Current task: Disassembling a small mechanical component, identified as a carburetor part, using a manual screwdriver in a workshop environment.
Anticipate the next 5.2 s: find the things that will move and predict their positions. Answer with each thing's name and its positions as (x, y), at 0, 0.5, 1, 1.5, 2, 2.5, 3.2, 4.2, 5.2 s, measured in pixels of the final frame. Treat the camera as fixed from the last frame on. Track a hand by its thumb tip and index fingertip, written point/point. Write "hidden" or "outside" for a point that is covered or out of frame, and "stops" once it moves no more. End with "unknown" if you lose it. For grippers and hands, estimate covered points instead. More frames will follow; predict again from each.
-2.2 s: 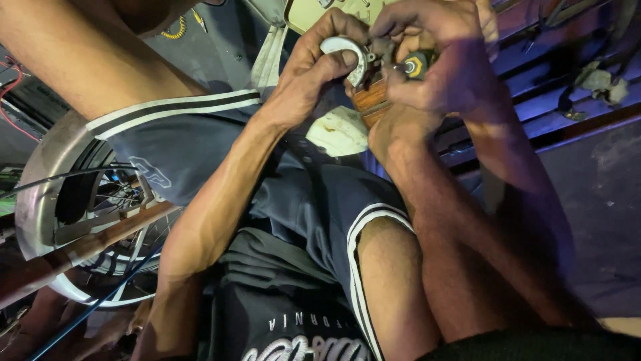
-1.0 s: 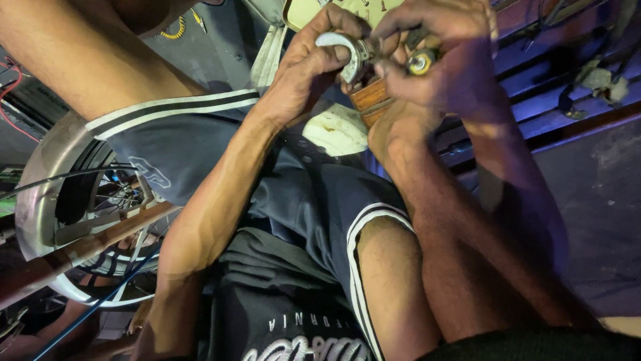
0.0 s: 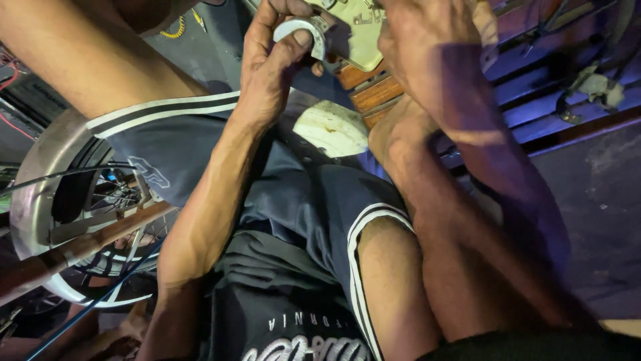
silver metal carburetor housing: (304, 35) (310, 40) (331, 50) (338, 55) (366, 45) (368, 43) (371, 37) (371, 44) (369, 48)
black and yellow screwdriver: hidden hidden hidden (426, 38) (434, 61) stops
left hand: (305, 35)/(305, 17) (311, 39)/(310, 22) (334, 50)/(332, 31) (342, 59)/(339, 41) (347, 24)/(366, 44) (344, 28)/(369, 48) (365, 60)/(376, 21) (361, 73)/(377, 14) (357, 76)/(371, 17)
right hand: (403, 22)/(386, 3) (399, 27)/outside unknown

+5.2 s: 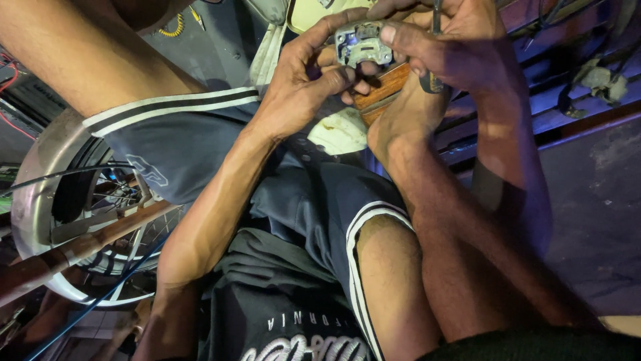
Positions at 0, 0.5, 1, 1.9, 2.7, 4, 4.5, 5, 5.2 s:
silver metal carburetor housing: (364, 45) (362, 49) (354, 58) (352, 56) (353, 52) (373, 90) (374, 81) (372, 77) (374, 76)
black and yellow screwdriver: (434, 58) (431, 58) (410, 42) (419, 37) (420, 36) (433, 60) (434, 54) stops
small flat metal bracket: hidden (362, 33) (332, 59) (333, 23) (292, 4) hidden hidden hidden hidden
left hand: (352, 74)/(365, 13) (361, 53)/(359, 27) (343, 57)/(344, 50) (325, 34)/(327, 10) (290, 4)/(290, 15) (298, 14)/(293, 7) (316, 16)/(302, 4) (317, 13)/(302, 4) (316, 10)/outside
right hand: (384, 32)/(380, 12) (380, 29)/(374, 16) (361, 85)/(353, 35) (367, 74)/(367, 27) (368, 70)/(371, 21) (412, 99)/(373, 63) (412, 91)/(375, 56) (406, 93)/(375, 51) (407, 92)/(376, 51)

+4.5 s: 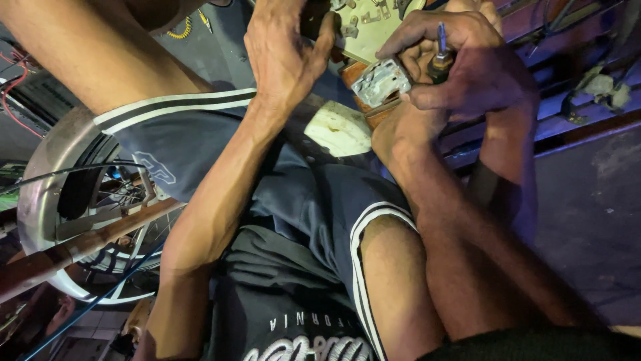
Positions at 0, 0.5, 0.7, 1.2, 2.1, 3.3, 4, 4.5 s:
silver metal carburetor housing: (382, 83) (380, 79) (381, 78) (381, 76) (377, 63) stops
left hand: (325, 19)/(312, 7) (326, 17)/(313, 8) (326, 13)/outside (344, 30)/(337, 22) (353, 44)/(362, 42) (329, 17)/(324, 13) (328, 3)/(323, 4) (328, 3)/outside
right hand: (419, 93)/(383, 59) (413, 96)/(383, 54) (414, 95)/(384, 54) (416, 91)/(380, 50) (401, 78)/(380, 32) (407, 79)/(384, 33) (412, 77)/(386, 34) (413, 77)/(386, 34)

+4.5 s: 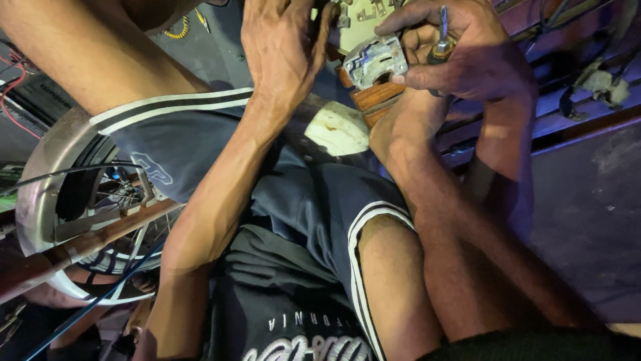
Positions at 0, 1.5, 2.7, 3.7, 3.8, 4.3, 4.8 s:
silver metal carburetor housing: (375, 61) (375, 58) (268, 9) (251, 10) (249, 10) (233, 27) (146, 148)
black and yellow screwdriver: (442, 45) (442, 44) outside outside stops
left hand: (323, 1)/outside (320, 1)/outside (288, 34)/outside (270, 36)/outside (269, 37)/outside (252, 63)/outside (183, 170)/(97, 121)
right hand: (410, 75)/(382, 32) (410, 73)/(384, 25) outside (337, 75)/outside (336, 70)/outside (369, 54)/outside (416, 61)/(438, 20)

